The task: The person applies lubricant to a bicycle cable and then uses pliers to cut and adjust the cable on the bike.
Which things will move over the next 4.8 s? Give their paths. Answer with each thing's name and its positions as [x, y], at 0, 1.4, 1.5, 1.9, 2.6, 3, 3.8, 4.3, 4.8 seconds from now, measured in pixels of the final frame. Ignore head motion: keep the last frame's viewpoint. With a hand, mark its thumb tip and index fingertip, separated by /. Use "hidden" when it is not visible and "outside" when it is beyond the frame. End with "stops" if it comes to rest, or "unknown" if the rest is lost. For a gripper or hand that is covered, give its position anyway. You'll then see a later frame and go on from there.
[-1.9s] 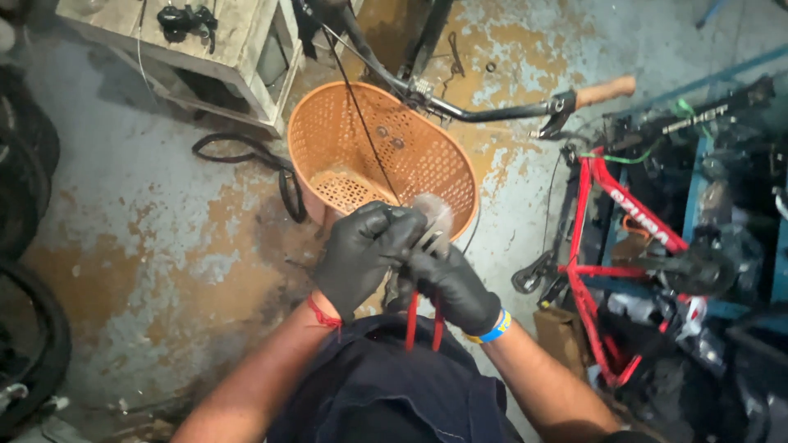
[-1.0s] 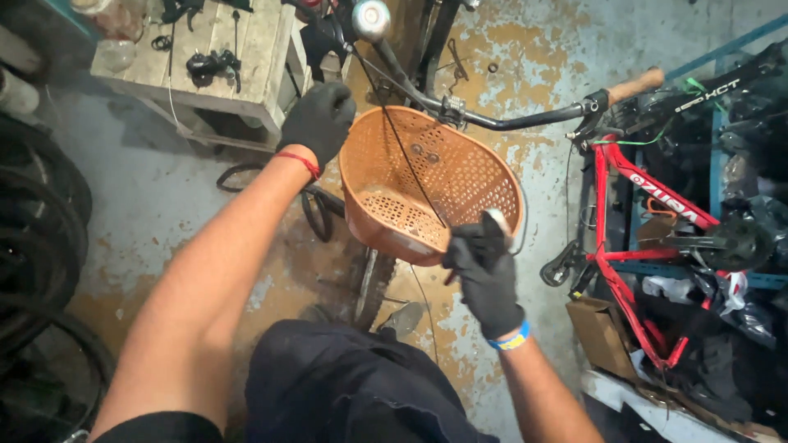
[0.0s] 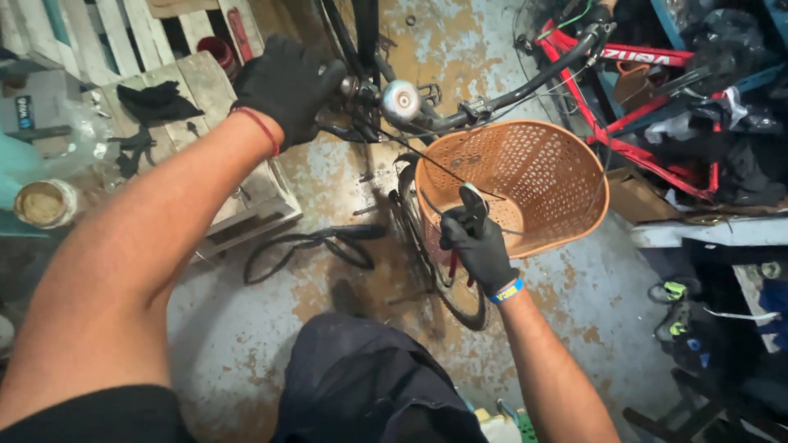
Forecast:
red-handled pliers: [468, 231] [467, 227] [478, 226] [470, 220] stops
black bicycle with orange basket: [474, 111] [483, 92] [483, 92] [483, 92] [483, 92] [489, 96] [483, 99] stops
left hand: [321, 112]/[342, 59] [258, 109]/[300, 93] [251, 141]/[287, 127] [255, 128]/[295, 115] [362, 119]/[360, 39] [327, 74]/[366, 35] [324, 80]/[358, 42] [316, 86]/[349, 51] [316, 89]/[346, 56]
right hand: [447, 216]/[464, 182] [445, 216]/[451, 214] [450, 211]/[455, 211] [442, 215]/[447, 213] [442, 203]/[448, 208] [445, 199]/[451, 210] [446, 201]/[452, 210] [445, 203]/[453, 215] [443, 203]/[453, 217]

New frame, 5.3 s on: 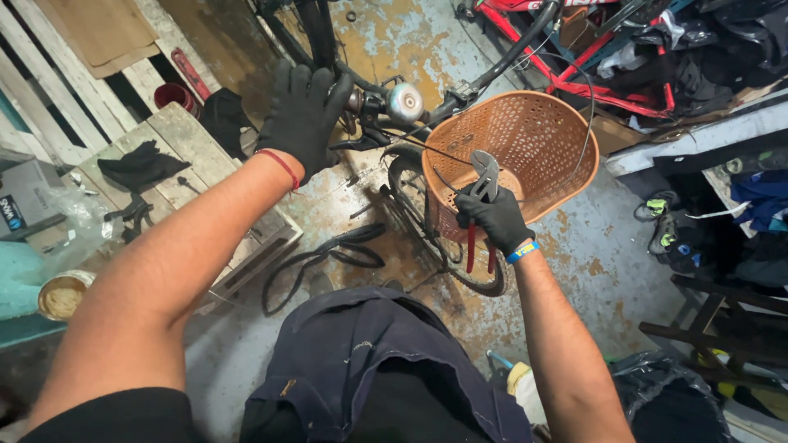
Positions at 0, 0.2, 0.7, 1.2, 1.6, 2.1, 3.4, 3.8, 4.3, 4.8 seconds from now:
red-handled pliers: [481, 207] [482, 207] [482, 207] [484, 208] [483, 208] [480, 210] [466, 154] [457, 155] stops
black brake cable: [441, 153] [441, 153] [441, 153] [441, 153] [441, 153] [441, 153] [453, 169] [451, 171] [456, 163] [433, 171]
left hand: [340, 158]/[347, 76] [317, 132]/[345, 84] [335, 146]/[349, 78] [321, 121]/[351, 81] [351, 159]/[354, 91] [418, 224]/[414, 208] [430, 163]/[430, 165] [423, 158]/[436, 173] [427, 148]/[438, 159] [408, 91]/[401, 99]
right hand: [457, 198]/[471, 208] [457, 197]/[468, 209] [457, 199]/[467, 208] [460, 198]/[471, 206] [459, 198]/[469, 207] [456, 204]/[459, 203] [456, 165]/[456, 172] [447, 166]/[448, 173] [443, 159]/[450, 164] [438, 164]/[446, 168]

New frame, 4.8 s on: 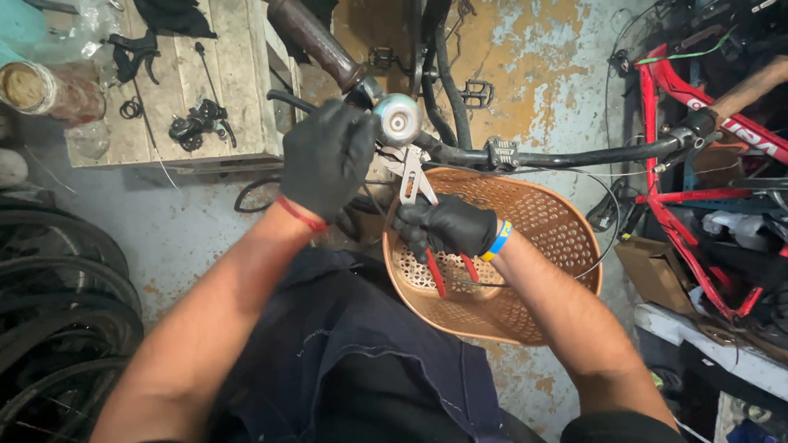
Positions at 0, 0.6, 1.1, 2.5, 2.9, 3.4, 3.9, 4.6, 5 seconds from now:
black brake cable: [384, 217] [384, 217] [384, 217] [384, 217] [384, 217] [384, 217] [384, 217] [471, 177] [393, 222]
left hand: [375, 125]/[371, 125] [358, 89]/[368, 85] [362, 83]/[362, 83] [373, 34]/[359, 68] [378, 59]/[374, 77] [371, 55]/[376, 73] [372, 63]/[356, 89] [370, 60]/[357, 87] [378, 60]/[362, 84]
right hand: [398, 213]/[402, 223] [398, 211]/[409, 233] [396, 215]/[412, 238] [393, 215]/[403, 230] [395, 213]/[407, 232] [394, 213]/[404, 232] [411, 206]/[423, 216] [420, 207]/[427, 213] [407, 210]/[395, 227]

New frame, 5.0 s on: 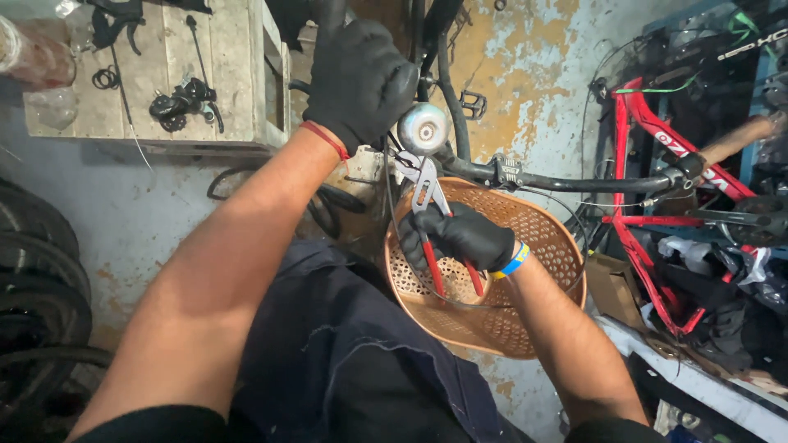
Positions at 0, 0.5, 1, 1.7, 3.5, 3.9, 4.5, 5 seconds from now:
red-handled pliers: [435, 221] [438, 223] [443, 215] [447, 227] [449, 223] stops
black brake cable: [396, 228] [396, 228] [402, 221] [495, 211] [476, 190] [393, 227] stops
left hand: [412, 67]/[389, 88] [404, 65]/[390, 93] [400, 77]/[396, 94] [403, 72]/[400, 91] [401, 67]/[406, 87] [402, 67]/[395, 90] [410, 69]/[408, 89] [408, 70]/[405, 84]
right hand: [418, 218]/[402, 234] [423, 217]/[417, 234] [430, 212]/[439, 216] [429, 220]/[438, 239] [455, 241]/[453, 257] [454, 246]/[433, 242] [449, 244]/[423, 238] [448, 244]/[424, 241]

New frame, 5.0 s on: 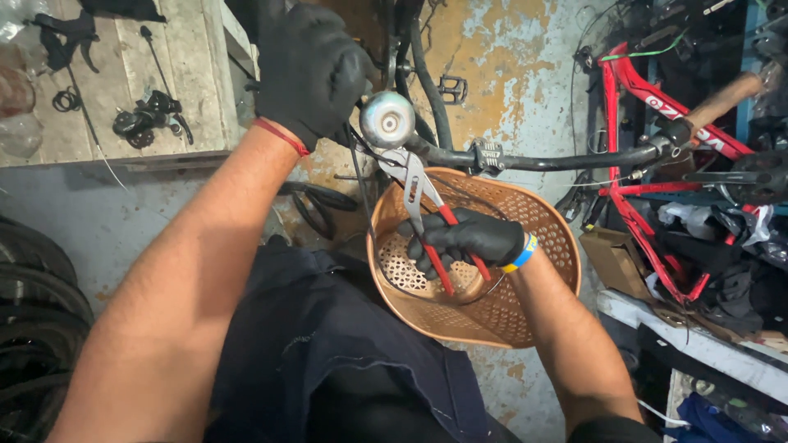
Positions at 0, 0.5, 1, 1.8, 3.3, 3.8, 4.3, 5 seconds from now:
red-handled pliers: [431, 215] [429, 218] [451, 249] [427, 216] [443, 234] [436, 234] [454, 230] [448, 230]
black bicycle with orange basket: [488, 156] [488, 158] [480, 159] [487, 158] [488, 162] [488, 158] [499, 157] [505, 163]
black brake cable: [369, 221] [369, 221] [369, 221] [369, 221] [365, 222] [365, 220] [380, 206] [390, 216]
left hand: [353, 59]/[356, 75] [353, 62]/[361, 79] [353, 65]/[351, 84] [354, 60]/[357, 82] [350, 63]/[362, 79] [353, 71]/[360, 89] [380, 64]/[378, 78] [388, 59]/[381, 82]
right hand: [425, 238]/[403, 237] [425, 239]/[400, 234] [444, 247]/[433, 268] [420, 239]/[397, 238] [437, 247]/[433, 252] [437, 259]/[435, 265] [460, 261]/[454, 265] [431, 245]/[429, 248]

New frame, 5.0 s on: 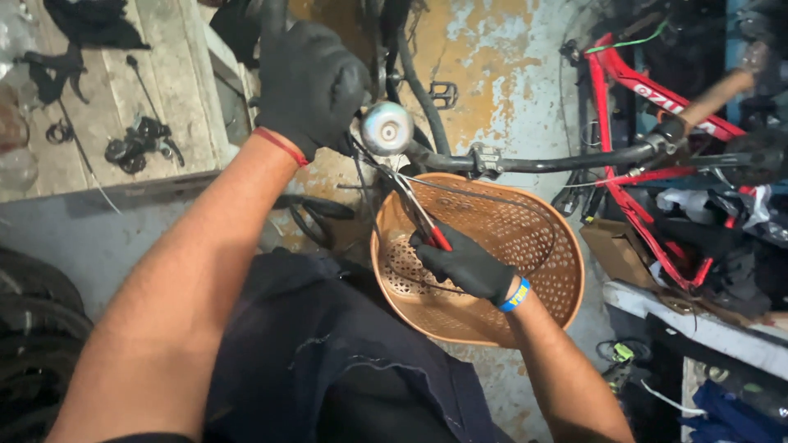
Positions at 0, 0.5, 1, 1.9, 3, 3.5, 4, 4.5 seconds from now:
red-handled pliers: [433, 231] [406, 251] [396, 257] [446, 333] [434, 402] [417, 374] [347, 347] [237, 341]
black bicycle with orange basket: [486, 161] [453, 171] [449, 175] [450, 181] [450, 181] [450, 181] [450, 181] [445, 175]
black brake cable: [374, 221] [366, 254] [352, 260] [336, 291] [370, 255] [402, 243] stops
left hand: [354, 69]/[352, 91] [285, 126]/[287, 158] [281, 138]/[295, 156] [287, 298]/[306, 274] [354, 288]/[362, 259] [295, 251]/[297, 227] [252, 200]/[261, 138] [233, 175]/[266, 126]
right hand: [417, 248]/[416, 250] [397, 278]/[390, 274] [383, 278]/[388, 287] [404, 342]/[405, 337] [408, 399]/[419, 369] [388, 377]/[394, 348] [320, 351]/[322, 347] [205, 343]/[199, 359]

